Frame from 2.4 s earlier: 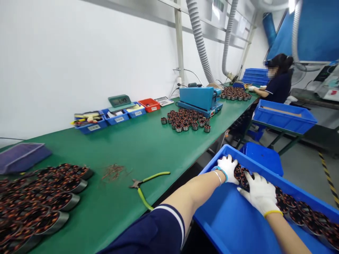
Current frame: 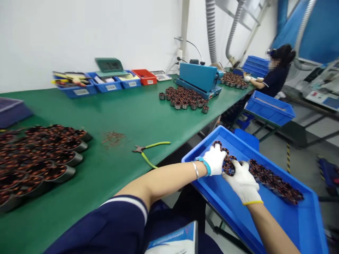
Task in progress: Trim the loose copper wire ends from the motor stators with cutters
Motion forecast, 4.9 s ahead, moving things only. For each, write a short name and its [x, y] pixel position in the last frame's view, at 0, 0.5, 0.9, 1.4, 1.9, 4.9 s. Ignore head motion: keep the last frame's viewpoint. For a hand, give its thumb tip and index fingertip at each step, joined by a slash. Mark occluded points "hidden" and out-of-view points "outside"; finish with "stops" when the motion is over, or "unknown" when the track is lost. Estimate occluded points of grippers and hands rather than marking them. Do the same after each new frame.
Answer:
bunch of copper-wound stators: [226, 159] [102, 171] outside outside stops
bunch of copper-wound stators: [271, 179] [271, 179] [271, 179] [271, 179] [271, 179] [200, 156]
left hand: [224, 170]/[225, 156] [79, 205]/[76, 181] outside outside unknown
right hand: [225, 171]/[232, 162] [98, 203]/[101, 176] outside [71, 224]/[75, 181] [253, 195]/[275, 183] unknown

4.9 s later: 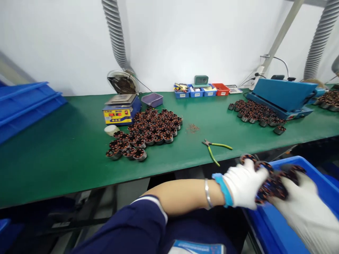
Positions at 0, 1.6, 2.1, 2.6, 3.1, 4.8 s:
bunch of copper-wound stators: [271, 181] hidden hidden [166, 146] [153, 148] [153, 148]
small handful of copper-wound stators: hidden outside [312, 253] [235, 189] [185, 147] [185, 147]

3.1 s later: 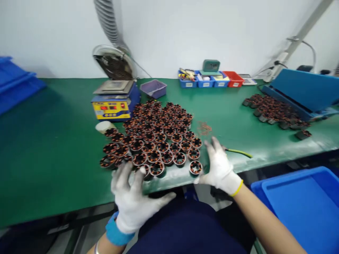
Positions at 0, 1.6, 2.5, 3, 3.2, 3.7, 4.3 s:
green-handled wire cutters: [235, 151] [228, 154] [245, 145] stops
single copper-wound motor stator: [195, 169] [195, 169] [195, 169] [198, 161] [200, 162] stops
left hand: [170, 184]/[147, 163] [111, 185]/[80, 158] [192, 176]/[195, 154] [203, 167]/[198, 140] [204, 167]/[201, 140] [195, 159]/[194, 160] [197, 163]/[189, 161]
right hand: [195, 182]/[201, 143] [219, 160]/[224, 151] [238, 149]/[240, 141] [206, 165]/[206, 165] [211, 173]/[213, 172] [203, 156]/[202, 156] [208, 156]/[207, 158]

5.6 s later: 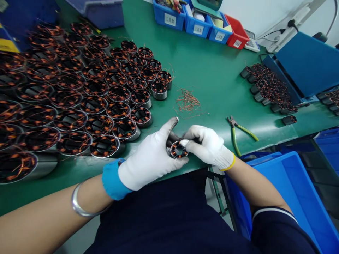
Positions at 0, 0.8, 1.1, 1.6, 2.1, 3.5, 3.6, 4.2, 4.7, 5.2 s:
single copper-wound motor stator: [179, 150] [173, 148] [173, 147] [172, 150] [176, 151] [184, 151] [184, 145] [184, 147] [182, 162] [180, 152]
left hand: [186, 156]/[176, 119] [175, 152]/[178, 123] [176, 153]/[176, 125] [179, 152]/[183, 146] [180, 151]/[183, 149] [187, 160]/[185, 145] [184, 162]/[183, 137] [187, 164]/[187, 146] [186, 153]/[183, 167] [184, 158]/[186, 144]
right hand: [183, 144]/[184, 142] [195, 154]/[196, 129] [179, 155]/[181, 143] [189, 152]/[188, 147] [203, 159]/[202, 157] [195, 157]/[196, 162] [196, 155]/[196, 159] [195, 157]/[197, 162] [193, 163]/[196, 168] [187, 161]/[191, 164]

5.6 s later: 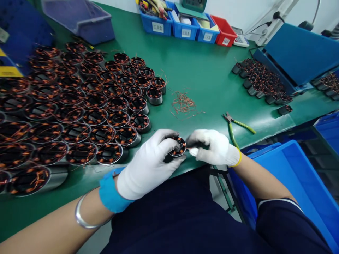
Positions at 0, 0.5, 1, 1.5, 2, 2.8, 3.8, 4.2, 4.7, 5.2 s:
green-handled wire cutters: [235, 125] [235, 125] [235, 125] [235, 125] [230, 119] [200, 154] [206, 136] [217, 132] [230, 129] [230, 129]
single copper-wound motor stator: [176, 147] [171, 157] [173, 154] [167, 141] [173, 142] [170, 135] [166, 141] [185, 140] [183, 143] [187, 154]
left hand: [183, 154]/[180, 151] [176, 139]/[177, 154] [182, 155]/[178, 147] [177, 142]/[172, 134] [176, 141]/[176, 142] [174, 131]/[174, 135] [174, 144]/[168, 121] [187, 149]/[170, 113] [186, 150]/[182, 122] [185, 155]/[191, 132]
right hand: [189, 155]/[186, 147] [192, 156]/[186, 142] [197, 141]/[188, 144] [230, 140]/[241, 119] [231, 129]/[234, 114] [199, 175]/[187, 156] [205, 149]/[199, 128] [208, 140]/[215, 118] [202, 136]/[196, 132] [201, 154]/[191, 146]

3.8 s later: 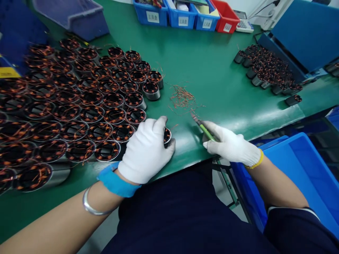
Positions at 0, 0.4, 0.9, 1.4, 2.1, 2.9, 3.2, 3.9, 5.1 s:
green-handled wire cutters: [205, 130] [217, 126] [230, 121] stops
single copper-wound motor stator: [165, 136] [184, 135] [182, 138] [186, 149] [180, 143] [172, 139] [179, 147] [177, 132] [190, 159]
left hand: [173, 139]/[166, 115] [186, 144]/[168, 107] [186, 145]/[181, 117] [185, 150]/[190, 126] [186, 148]/[185, 131] [180, 142]/[174, 128] [181, 148]/[181, 136] [188, 137]/[171, 127] [158, 105]/[161, 115]
right hand: [205, 144]/[199, 123] [209, 134]/[215, 112] [203, 131]/[197, 127] [201, 148]/[190, 140] [203, 140]/[196, 129] [211, 143]/[200, 136] [199, 142]/[193, 139] [191, 143]/[189, 130] [194, 160]/[182, 146]

